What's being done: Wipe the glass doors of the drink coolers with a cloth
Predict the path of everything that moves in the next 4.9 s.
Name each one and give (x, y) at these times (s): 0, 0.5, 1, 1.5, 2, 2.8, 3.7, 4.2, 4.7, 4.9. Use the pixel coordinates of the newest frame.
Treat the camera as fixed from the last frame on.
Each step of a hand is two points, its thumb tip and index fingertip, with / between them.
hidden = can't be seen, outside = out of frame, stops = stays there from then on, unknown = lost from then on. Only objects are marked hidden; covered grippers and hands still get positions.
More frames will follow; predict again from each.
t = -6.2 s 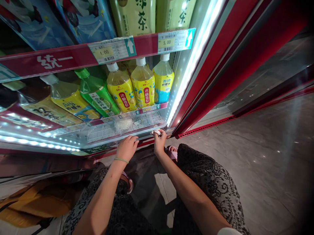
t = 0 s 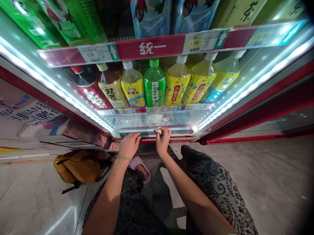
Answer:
small white cloth: (158, 131) (148, 132) (151, 134) (149, 131) (165, 129) (194, 126) (224, 122) (229, 124) (226, 118) (213, 126)
left hand: (139, 137)/(140, 134) (133, 137)/(134, 134) (132, 137)/(133, 134) (134, 136)/(136, 133) (147, 131)/(148, 127) (179, 130)/(180, 128) (188, 131)/(188, 130) stops
right hand: (159, 132)/(159, 131) (150, 135)/(145, 132) (152, 136)/(147, 133) (152, 135)/(147, 132) (168, 132)/(164, 128) (193, 128)/(189, 127) (220, 124)/(214, 121) (228, 124)/(221, 121) (224, 123)/(218, 118) (210, 127)/(205, 124)

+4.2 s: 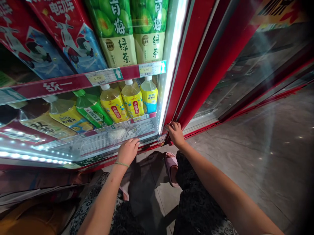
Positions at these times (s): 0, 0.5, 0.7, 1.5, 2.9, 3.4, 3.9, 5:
small white cloth: (170, 127) (165, 123) (159, 131) (153, 127) (139, 136) (134, 137) (134, 130) (142, 128)
left hand: (137, 143)/(139, 140) (138, 143)/(140, 140) (137, 143)/(139, 141) (131, 143)/(133, 141) (124, 144)/(127, 140) (120, 146)/(122, 142) (116, 146)/(119, 142) (125, 145)/(127, 142)
right hand: (169, 127)/(164, 125) (165, 128)/(160, 124) (158, 133)/(153, 132) (152, 132)/(147, 129) (138, 138)/(132, 135) (134, 139)/(127, 137) (133, 136)/(126, 132) (144, 129)/(138, 127)

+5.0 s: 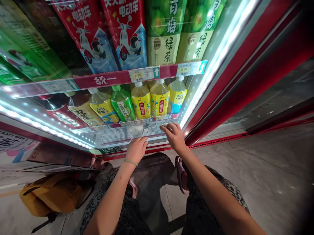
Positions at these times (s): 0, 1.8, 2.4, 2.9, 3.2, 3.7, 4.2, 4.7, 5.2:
small white cloth: (166, 127) (148, 129) (146, 126) (130, 138) (126, 141) (125, 138) (126, 140) (141, 138) (154, 134)
left hand: (146, 141)/(148, 138) (133, 137)/(136, 134) (122, 140)/(124, 136) (116, 142)/(119, 138) (112, 142)/(115, 138) (104, 143)/(108, 139) (103, 143)/(107, 139) (120, 140)/(123, 139) (135, 138)/(137, 137)
right hand: (167, 128)/(162, 125) (149, 133)/(143, 129) (145, 134)/(138, 130) (134, 141)/(123, 138) (129, 143)/(119, 140) (127, 143)/(118, 139) (128, 143)/(119, 140) (144, 141)/(135, 137) (156, 137)/(147, 134)

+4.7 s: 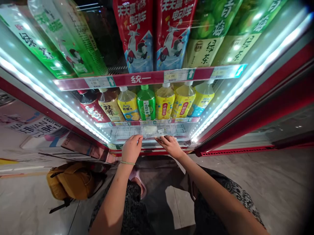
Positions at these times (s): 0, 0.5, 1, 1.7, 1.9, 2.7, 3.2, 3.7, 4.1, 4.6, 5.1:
small white cloth: (159, 138) (173, 136) (185, 133) (192, 136) (193, 136) (206, 132) (195, 132) (204, 130) (220, 104) (255, 68) hidden
left hand: (140, 138)/(143, 137) (154, 137)/(156, 137) (160, 137)/(162, 137) (170, 138)/(171, 138) (173, 138)/(174, 138) (174, 138)/(176, 138) (172, 138)/(173, 138) (162, 139)/(163, 136) (160, 125)/(163, 116) (221, 35)/outside unknown
right hand: (162, 141)/(153, 137) (174, 139)/(167, 135) (187, 138)/(180, 132) (193, 140)/(187, 133) (190, 142)/(188, 134) (207, 133)/(203, 131) (194, 133)/(191, 132) (204, 132)/(200, 128) (220, 111)/(213, 103) (231, 81)/(256, 52) unknown

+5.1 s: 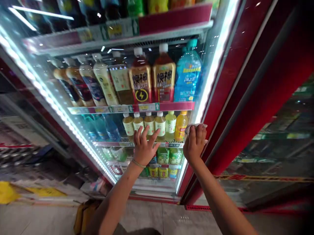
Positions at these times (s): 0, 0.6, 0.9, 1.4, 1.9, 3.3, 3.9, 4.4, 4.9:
small white cloth: (195, 129) (201, 116) (184, 117) (222, 129) outside hidden hidden hidden hidden
red-framed glass cooler door: (275, 137) (275, 137) (275, 137) (275, 137) (275, 137) (233, 102) (277, 103) hidden hidden
left hand: (157, 143)/(158, 131) (150, 136)/(154, 118) (136, 131)/(145, 115) (156, 133)/(143, 115) outside outside unknown
right hand: (187, 141)/(191, 132) (198, 126)/(188, 115) (180, 126)/(170, 116) (231, 141)/(228, 130) outside unknown

